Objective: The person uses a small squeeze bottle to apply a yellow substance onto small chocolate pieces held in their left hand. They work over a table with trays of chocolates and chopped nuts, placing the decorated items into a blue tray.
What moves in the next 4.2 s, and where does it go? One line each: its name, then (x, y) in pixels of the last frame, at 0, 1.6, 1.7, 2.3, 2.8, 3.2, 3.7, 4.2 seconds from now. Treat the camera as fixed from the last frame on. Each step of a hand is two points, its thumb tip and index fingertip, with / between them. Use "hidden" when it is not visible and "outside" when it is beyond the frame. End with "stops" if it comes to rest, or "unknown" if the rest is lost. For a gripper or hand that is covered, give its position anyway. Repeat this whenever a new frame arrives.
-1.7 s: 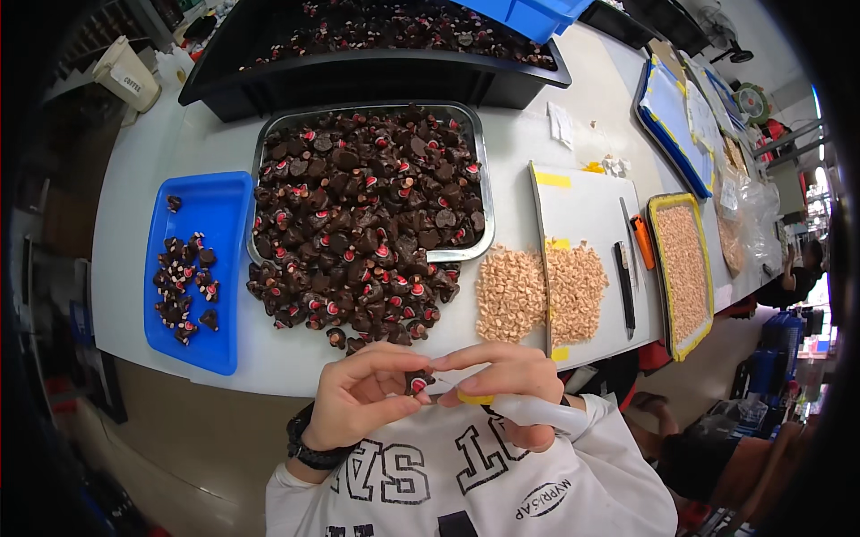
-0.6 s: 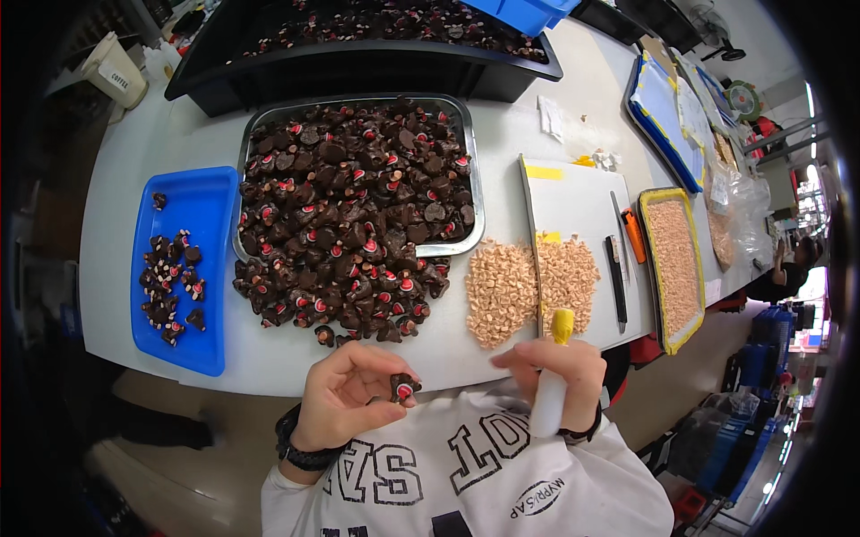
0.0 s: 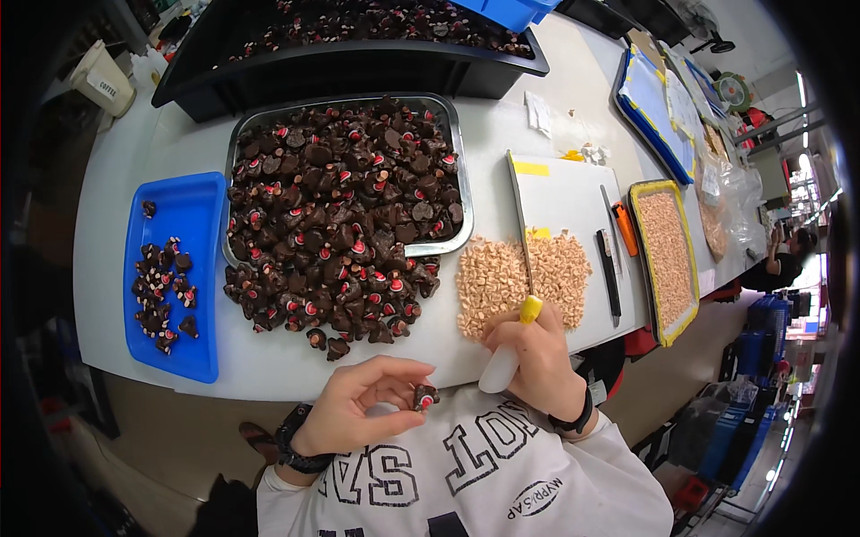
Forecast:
small squeeze bottle with yellow cap: (508, 352) (610, 278) (608, 277) (623, 308) (510, 411) (509, 417) (494, 424) (490, 417)
dark chocolate piece with red mark: (425, 397) (436, 386) (436, 387) (437, 394) (440, 406) (441, 421) (441, 433) (435, 429)
left hand: (419, 423)/(427, 371) (433, 398)/(437, 372) (435, 399)/(439, 372) (437, 413)/(443, 379) (423, 427)/(447, 385) (423, 439)/(431, 376) (424, 451)/(418, 409) (421, 453)/(419, 402)
right hand: (493, 359)/(494, 339) (595, 281)/(607, 265) (594, 282)/(605, 265) (595, 313)/(613, 300) (468, 439)/(482, 417) (474, 448)/(481, 428) (474, 451)/(469, 433) (461, 446)/(461, 425)

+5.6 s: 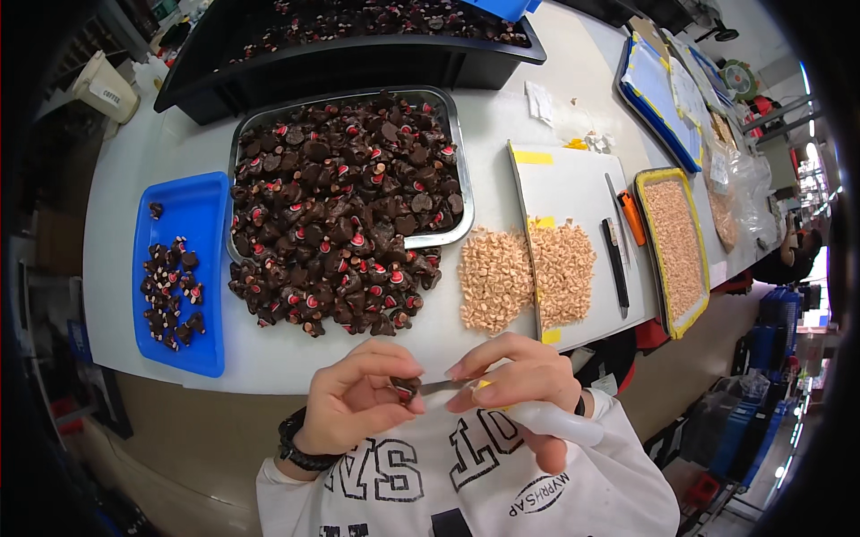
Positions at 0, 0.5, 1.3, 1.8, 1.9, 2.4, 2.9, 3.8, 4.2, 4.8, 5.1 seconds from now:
small squeeze bottle with yellow cap: (540, 415) (532, 416) (551, 411) (485, 341) (482, 346) (509, 390) (517, 401) (519, 405) (548, 394) (606, 272) (602, 273)
dark chocolate piece with red mark: (406, 387) (430, 401) (410, 390) (403, 380) (406, 383) (454, 412) (448, 428) (443, 393) (437, 389) (440, 398) (441, 403)
left hand: (401, 408)/(408, 373) (427, 426)/(429, 382) (410, 416)/(403, 371) (405, 406)/(397, 360) (407, 410)/(402, 364) (442, 434)/(461, 366) (434, 447)/(460, 369) (438, 419)/(434, 374) (436, 413)/(446, 367) (437, 421)/(450, 379) (438, 423)/(454, 385)
right hand: (556, 472)/(476, 393) (548, 450)/(467, 398) (541, 436)/(493, 387) (491, 339)/(475, 322) (489, 341)/(471, 327) (474, 385)/(474, 392) (472, 403)/(478, 399) (472, 400)/(483, 401) (499, 416)/(507, 401) (606, 271)/(608, 256) (606, 272)/(604, 257)

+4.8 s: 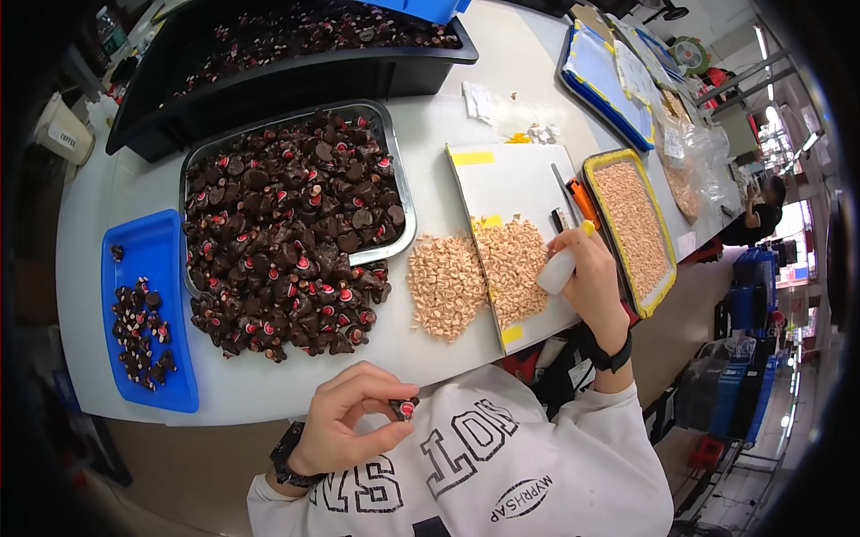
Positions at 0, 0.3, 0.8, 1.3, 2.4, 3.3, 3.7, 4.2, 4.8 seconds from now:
small squeeze bottle with yellow cap: (563, 262) (558, 263) (503, 394) (456, 395) (433, 406) (485, 411) (503, 412) (488, 420) (482, 421)
dark chocolate piece with red mark: (404, 408) (407, 412) (415, 410) (413, 404) (363, 384) hidden hidden hidden hidden
dark chocolate piece with red mark: (274, 353) (274, 353) (274, 353) (274, 353) (274, 353) (327, 388) (358, 407) (378, 407) (379, 411)
left hand: (408, 430)/(413, 389) (409, 432)/(419, 394) (414, 433)/(422, 368) (411, 429)/(408, 364) (372, 403)/(351, 378) (280, 372)/(285, 356) (355, 422)/(362, 385) (390, 435)/(370, 386) (392, 438)/(370, 393)
right hand: (563, 260)/(563, 246) (563, 262)/(558, 247) (476, 394)/(480, 383) (433, 397)/(432, 382) (395, 408)/(392, 386) (444, 457)/(444, 404) (498, 469)/(449, 386) (524, 457)/(419, 400) (484, 448)/(413, 406)

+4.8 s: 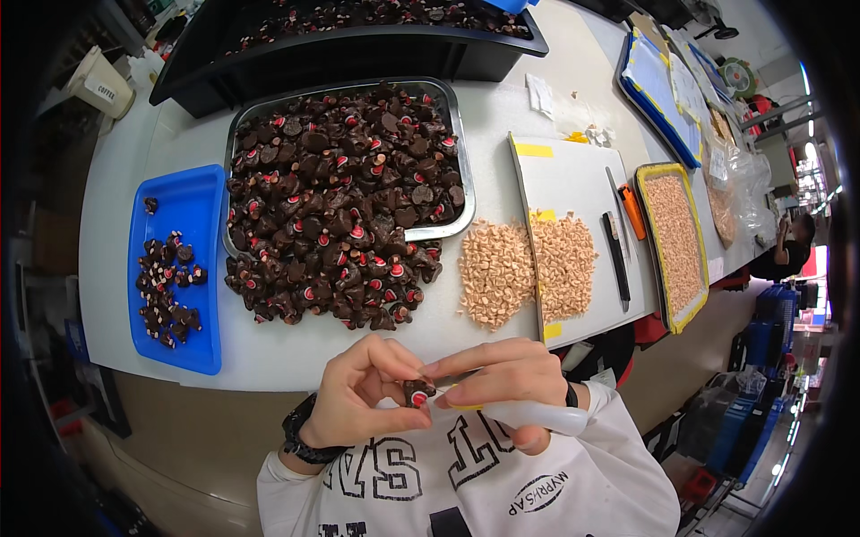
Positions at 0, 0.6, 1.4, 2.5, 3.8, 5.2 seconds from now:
small squeeze bottle with yellow cap: (524, 413) (568, 377) (498, 340) (488, 301) (622, 295) hidden
dark chocolate piece with red mark: (418, 393) (411, 391) (421, 376) (430, 393) (429, 388) (410, 367)
black pen: (617, 258) (617, 258) (617, 258) (617, 258) (604, 250) outside
left hand: (423, 423)/(409, 375) (416, 418)/(398, 368) (415, 401)/(415, 350) (422, 411)/(430, 355) (421, 406)/(432, 352) (413, 389)/(416, 336)
right hand: (524, 442)/(455, 392) (517, 392)/(504, 355) (495, 341)/(488, 325) (485, 336)/(471, 315) (620, 295)/(638, 281) unknown

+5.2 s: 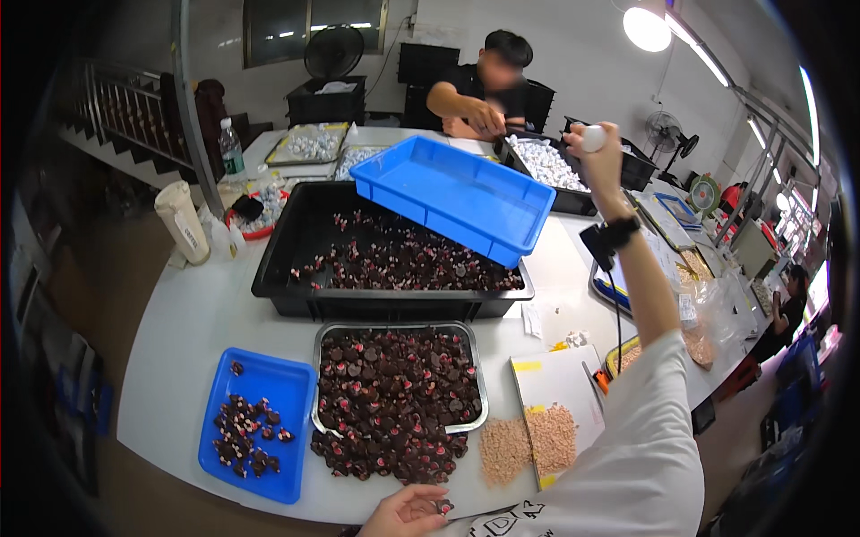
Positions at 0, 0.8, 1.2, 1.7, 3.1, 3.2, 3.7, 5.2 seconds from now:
small squeeze bottle with yellow cap: (591, 138) outside (514, 503) (480, 485) (515, 512) (514, 513) (522, 523) (518, 527)
dark chocolate piece with red mark: (442, 506) (450, 521) (438, 519) (441, 520) (459, 516) (457, 515) (457, 525) (463, 524)
left hand: (443, 521)/(445, 489) (445, 534)/(450, 503) (432, 535)/(433, 503) (435, 536)/(439, 502) (452, 531)/(438, 487) (452, 530)/(438, 486) (454, 536)/(459, 501) (451, 535)/(469, 511)
right hand: (572, 133)/(590, 125) outside (500, 500)/(499, 492) (481, 486)/(475, 479) (478, 511)/(490, 521) (478, 513)/(489, 522) (496, 523)/(515, 524) outside

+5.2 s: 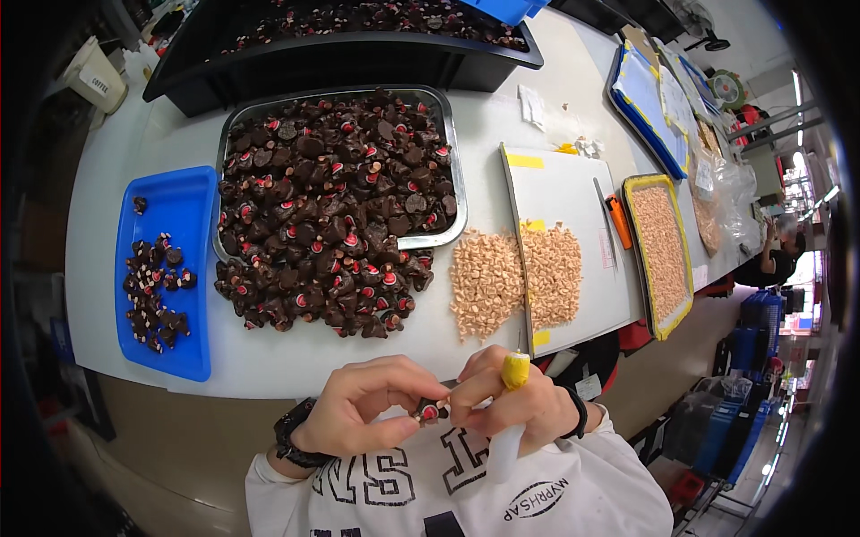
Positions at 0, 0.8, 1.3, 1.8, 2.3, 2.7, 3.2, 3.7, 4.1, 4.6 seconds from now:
small squeeze bottle with yellow cap: (508, 423) (494, 418) (512, 401) (515, 411) (540, 406) (557, 404) (573, 390) (512, 413) (540, 415) (529, 407)
dark chocolate piece with red mark: (430, 411) (439, 416) (435, 390) (439, 397) (429, 389) hidden hidden hidden hidden hidden
dark chocolate piece with red mark: hidden hidden hidden hidden hidden hidden (381, 328) (392, 361) (418, 385) (411, 387)
left hand: (413, 427)/(440, 389) (423, 435)/(435, 387) (426, 414)/(446, 365) (429, 422)/(442, 365) (425, 410)/(433, 370) (174, 359)/(142, 325) (386, 358)/(406, 328) (394, 365)/(407, 353) (421, 405)/(425, 366) (413, 415)/(400, 361)
right hand: (470, 450)/(481, 440) (478, 432)/(461, 422) (474, 410)/(473, 398) (458, 401)/(486, 418) (464, 426)/(501, 414) (524, 455)/(548, 373) (528, 431)/(550, 362) (454, 445)/(465, 406) (516, 471)/(500, 387) (562, 453)/(466, 381)

